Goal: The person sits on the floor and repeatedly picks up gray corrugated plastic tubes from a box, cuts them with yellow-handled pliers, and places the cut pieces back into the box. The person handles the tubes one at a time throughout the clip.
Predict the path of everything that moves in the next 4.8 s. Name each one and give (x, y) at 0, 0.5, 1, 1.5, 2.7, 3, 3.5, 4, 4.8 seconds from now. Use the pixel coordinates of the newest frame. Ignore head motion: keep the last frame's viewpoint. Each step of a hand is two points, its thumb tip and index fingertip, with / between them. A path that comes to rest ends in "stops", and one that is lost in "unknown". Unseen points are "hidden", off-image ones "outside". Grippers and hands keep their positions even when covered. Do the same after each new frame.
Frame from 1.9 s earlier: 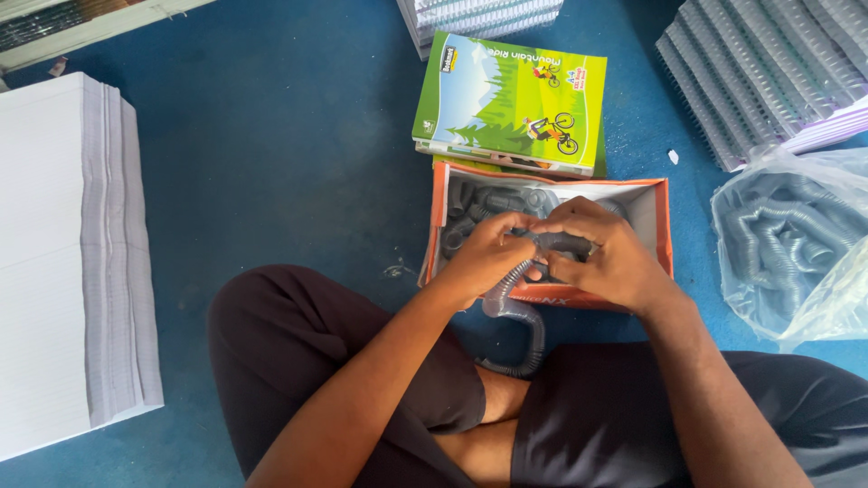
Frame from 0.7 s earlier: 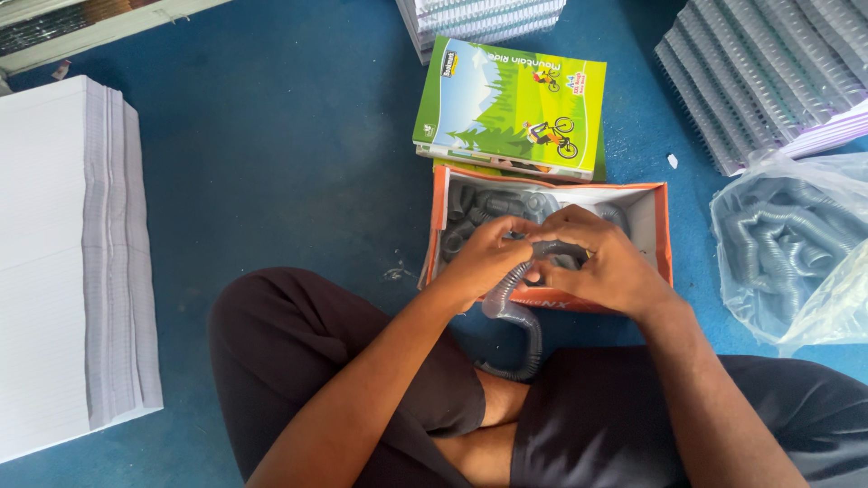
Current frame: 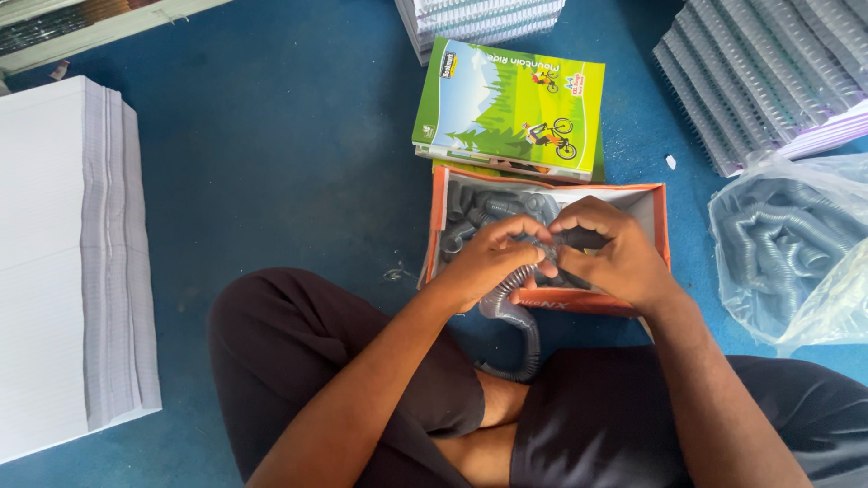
long gray corrugated plastic tube: (495, 305) (493, 304) (493, 305) (492, 304) (494, 306) (485, 308) (484, 309) (488, 305) (528, 291)
yellow and black handled pliers: hidden (580, 239) (579, 231) (573, 221) (538, 234) (546, 237) (581, 229) (576, 225) (582, 238)
left hand: (542, 254)/(551, 244) (511, 215)/(517, 213) (501, 213)/(506, 208) (492, 211)/(494, 208) (496, 209)/(496, 205) (489, 207)/(488, 210) (495, 217)/(492, 223) (506, 200)/(504, 203) (528, 212)/(556, 237)
right hand: (558, 255)/(554, 232) (580, 231)/(595, 220) (575, 259)/(593, 262) (573, 242)/(590, 231) (537, 251)/(555, 244) (551, 258)/(556, 239) (583, 257)/(595, 240) (555, 237)/(568, 209) (582, 205)/(577, 203)

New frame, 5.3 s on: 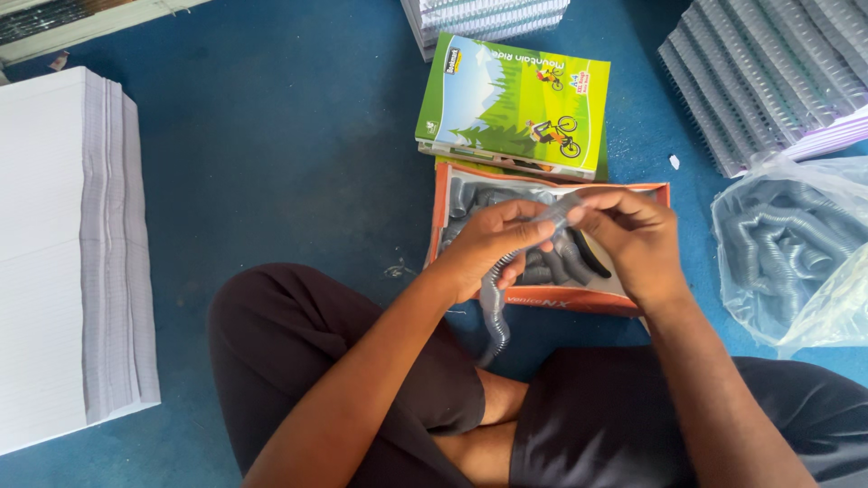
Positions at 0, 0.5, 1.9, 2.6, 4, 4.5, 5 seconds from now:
left hand: (543, 225)/(551, 221) (538, 226)/(535, 207) (541, 231)/(542, 209) (530, 224)/(534, 210) (538, 233)/(542, 224) (543, 227)/(551, 216) (541, 233)/(542, 225)
right hand: (579, 215)/(577, 208) (559, 241)/(553, 221) (566, 231)/(567, 225) (555, 231)/(563, 226) (543, 257)/(535, 217) (565, 248)/(560, 214) (547, 259)/(540, 221)

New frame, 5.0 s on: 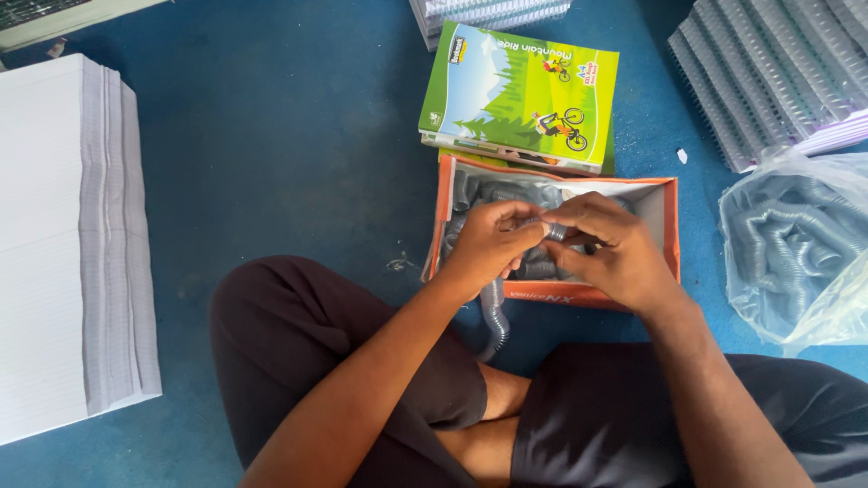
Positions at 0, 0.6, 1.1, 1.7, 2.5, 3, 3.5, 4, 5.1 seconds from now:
right hand: (552, 254)/(545, 215) (568, 236)/(564, 207) (560, 244)/(556, 216) (559, 245)/(554, 214) (566, 238)/(564, 212) (553, 255)/(544, 218) (570, 237)/(565, 211) (556, 256)/(553, 213) (557, 252)/(552, 213)

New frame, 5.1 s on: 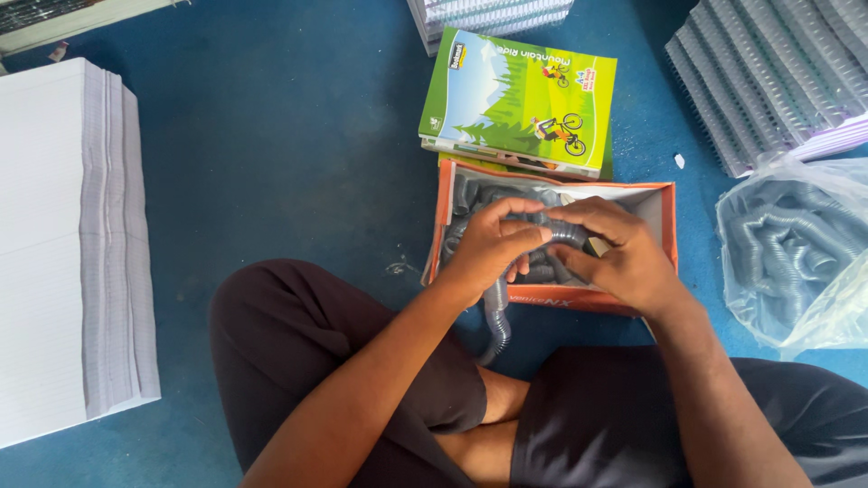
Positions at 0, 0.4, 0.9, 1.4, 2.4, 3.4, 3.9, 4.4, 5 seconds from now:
right hand: (555, 256)/(550, 218) (565, 254)/(558, 221) (570, 250)/(564, 217) (553, 260)/(549, 224) (562, 259)/(552, 221) (565, 249)/(558, 217) (558, 259)/(552, 224) (572, 243)/(570, 217) (556, 260)/(550, 226)

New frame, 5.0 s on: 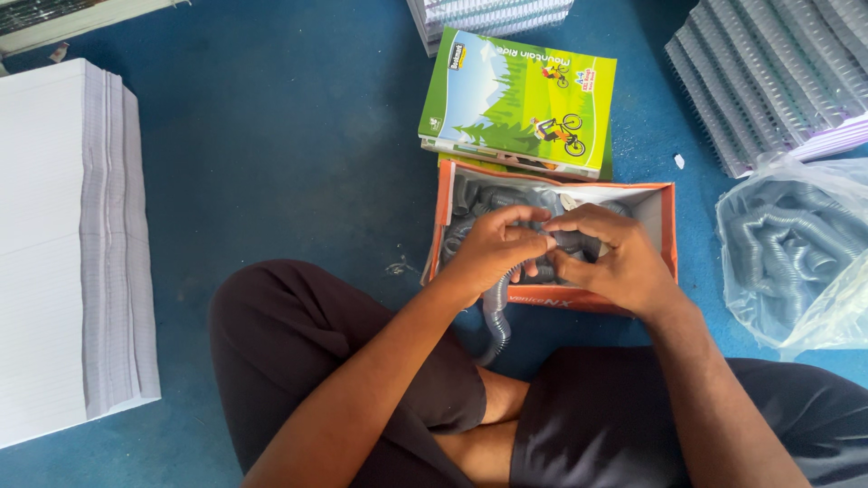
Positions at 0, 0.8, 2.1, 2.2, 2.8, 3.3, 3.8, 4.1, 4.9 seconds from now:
yellow and black handled pliers: (593, 230) (593, 230) (593, 230) (593, 230) (583, 223) (581, 218) (610, 197) (641, 201) (546, 231)
left hand: (548, 244)/(552, 220) (541, 242)/(549, 222) (535, 224)/(541, 222) (525, 218)/(530, 213) (507, 210)/(511, 214) (500, 210)/(501, 213) (498, 209)/(498, 210) stops
right hand: (556, 260)/(550, 226) (556, 260)/(549, 224) (568, 231)/(564, 208) (580, 219)/(582, 199) (582, 258)/(596, 246) (577, 232)/(600, 235) (632, 206)/(631, 231) (642, 214)/(605, 187) (567, 273)/(556, 234)

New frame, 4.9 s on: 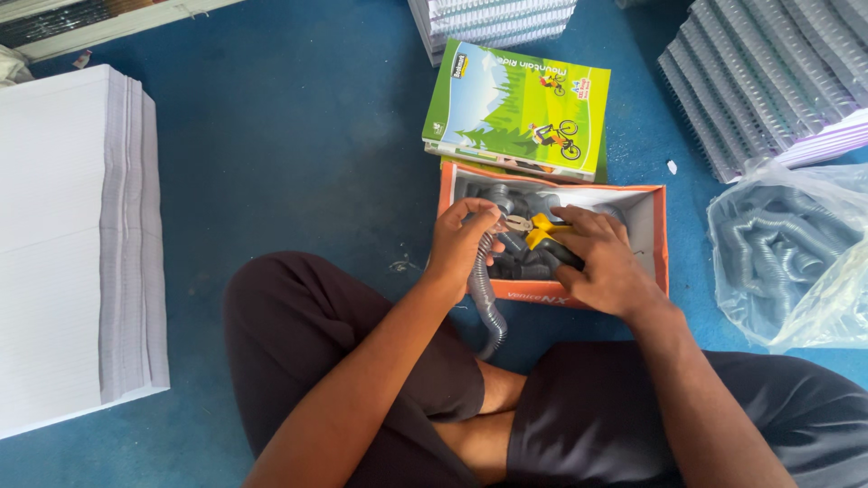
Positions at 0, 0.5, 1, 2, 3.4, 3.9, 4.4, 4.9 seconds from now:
long gray corrugated plastic tube: (479, 287) (479, 292) (475, 297) (505, 280) (484, 284) (491, 266) (487, 274) (488, 276)
yellow and black handled pliers: (542, 230) (539, 241) (553, 238) (591, 234) stops
left hand: (495, 211)/(496, 211) (496, 216)/(495, 211) (485, 216)/(485, 219) (495, 187)/(503, 190) (539, 231)/(529, 216) (552, 243)/(547, 215) (544, 230)/(540, 214) (543, 226)/(544, 214)
right hand: (564, 274)/(554, 236) (551, 267)/(554, 251) (565, 261)/(571, 249) (556, 272)/(538, 243) (545, 248)/(548, 241) (553, 234)/(549, 226) (559, 238)/(550, 229) (575, 223)/(564, 218)

